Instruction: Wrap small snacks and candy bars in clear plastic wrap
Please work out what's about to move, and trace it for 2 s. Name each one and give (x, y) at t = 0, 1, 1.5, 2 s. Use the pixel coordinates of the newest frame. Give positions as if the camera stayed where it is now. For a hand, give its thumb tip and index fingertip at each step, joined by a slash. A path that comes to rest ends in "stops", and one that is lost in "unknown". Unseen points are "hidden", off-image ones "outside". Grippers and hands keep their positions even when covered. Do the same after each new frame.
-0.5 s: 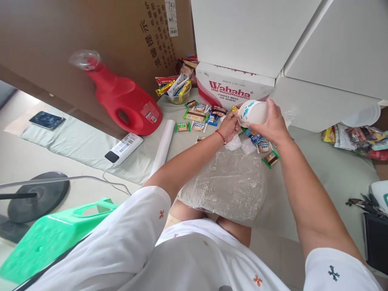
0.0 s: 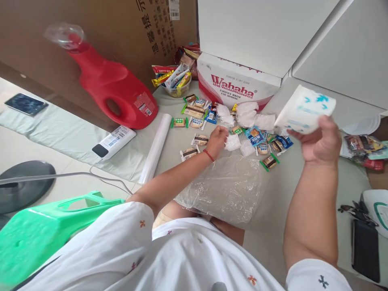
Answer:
white paper cup with teal print: (305, 112) outside hidden hidden
left hand: (229, 129)/(227, 132) (236, 171)/(233, 168) (173, 110)/(174, 111) (178, 97)/(181, 99)
right hand: (318, 115)/(313, 97) outside unknown

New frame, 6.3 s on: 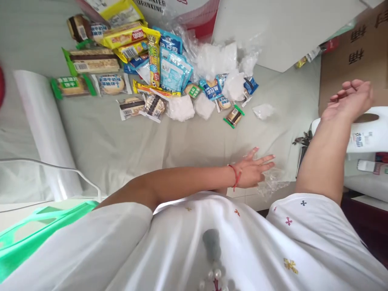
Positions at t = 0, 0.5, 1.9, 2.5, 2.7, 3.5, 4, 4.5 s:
pink ribbed plastic bowl: outside outside outside outside outside (169, 19) outside (298, 199)
large sheet of clear plastic wrap: (272, 183) (261, 154) (203, 110) stops
left hand: (257, 184)/(261, 182) (233, 173)/(243, 164) outside (22, 10)/outside (13, 44)/(5, 22) (126, 53)/(113, 66) (110, 47)/(93, 66) (208, 149)/(210, 147)
right hand: (370, 78)/(348, 75) (259, 158)/(268, 146) (177, 134)/(169, 130) (178, 135)/(171, 132) (179, 134)/(172, 132) (180, 133)/(172, 131) (179, 142)/(176, 122) (264, 202)/(271, 198)

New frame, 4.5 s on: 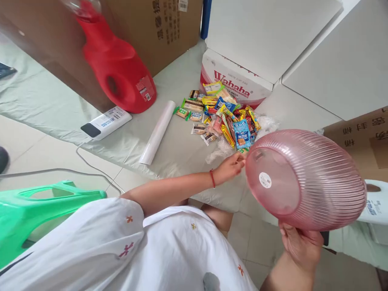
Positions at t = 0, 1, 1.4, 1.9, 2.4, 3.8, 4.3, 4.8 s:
pink ribbed plastic bowl: (305, 179) (319, 136) stops
large sheet of clear plastic wrap: (223, 150) (217, 163) (227, 167) (226, 179) (221, 173) (220, 186) stops
light blue snack packets: (242, 135) (242, 135) (242, 135) (242, 135) (242, 135) (240, 147) (253, 150) (270, 154)
left hand: (246, 161)/(245, 162) (197, 171)/(203, 170) (217, 162)/(216, 162) (205, 155)/(202, 158) (205, 162)/(202, 164) (207, 180)/(212, 168) stops
right hand: (282, 217)/(288, 217) (314, 141)/(312, 142) (238, 169)/(239, 170) (260, 186)/(261, 186) (219, 192)/(227, 182) (241, 141)/(249, 137) unknown

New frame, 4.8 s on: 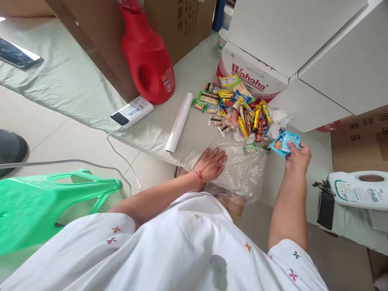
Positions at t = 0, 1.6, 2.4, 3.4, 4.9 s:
large sheet of clear plastic wrap: (236, 172) (236, 172) (236, 168) (247, 174) (234, 166)
light blue snack packets: (285, 144) (237, 171) (237, 171) (237, 171) (235, 166)
left hand: (224, 167)/(227, 157) (223, 167)/(226, 157) (223, 150)/(218, 139) (251, 157)/(251, 155) (237, 154)/(233, 150)
right hand: (290, 142)/(297, 143) (273, 126)/(273, 131) (244, 176)/(246, 175) (246, 194)/(244, 195) (232, 180)/(230, 181)

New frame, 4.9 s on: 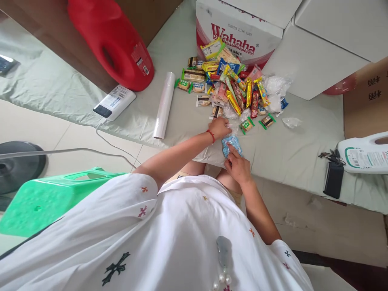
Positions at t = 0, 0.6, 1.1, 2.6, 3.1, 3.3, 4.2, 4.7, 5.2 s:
large sheet of clear plastic wrap: (229, 145) (234, 155) (231, 156) (234, 147) (234, 146) (234, 146) (234, 147) (237, 144) (244, 151)
light blue snack packets: (232, 145) (234, 152) (233, 152) (234, 147) (234, 146) (234, 146) (235, 147) (238, 144) (244, 151)
left hand: (231, 132)/(227, 129) (232, 151)/(239, 151) (228, 152)/(241, 142) (232, 153)/(228, 152) (230, 153)/(228, 152) (231, 152)/(228, 152) (232, 145)/(230, 147) (236, 150)/(238, 139) (240, 140)/(242, 143)
right hand: (228, 160)/(226, 161) (252, 163)/(248, 158) (238, 167)/(231, 166) (234, 148)/(235, 151) (234, 148)/(237, 146) (236, 148)/(236, 143) (230, 162)/(233, 146) (248, 146)/(245, 152) (243, 154)/(240, 152)

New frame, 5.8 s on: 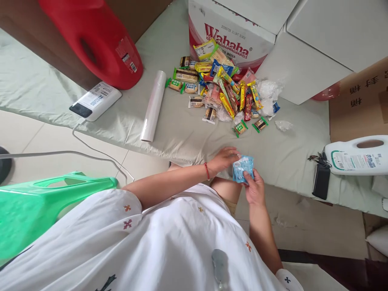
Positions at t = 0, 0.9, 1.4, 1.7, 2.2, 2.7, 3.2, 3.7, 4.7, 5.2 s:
large sheet of clear plastic wrap: (243, 169) (321, 110) stops
light blue snack packets: (243, 169) (321, 110) stops
small piece of clear plastic wrap: (283, 125) (280, 125) (234, 151) (236, 153) (232, 164) (232, 151) (224, 150) (230, 148) (214, 149) (216, 154)
left hand: (238, 156)/(238, 155) (202, 145)/(199, 147) (235, 150)/(227, 152) (222, 143)/(217, 150) (227, 159)/(228, 158) (220, 142)/(216, 147) (216, 138)/(214, 147) (201, 131)/(197, 134) (230, 168)/(226, 162) (194, 141)/(189, 145)
right hand: (244, 171)/(245, 170) (281, 126)/(283, 125) (238, 156)/(240, 158) (251, 158)/(252, 161) (250, 158)/(249, 161) (236, 157)/(239, 158) (245, 153)/(244, 151) (252, 159)/(252, 160) (229, 158)/(231, 160) (251, 162)/(252, 166)

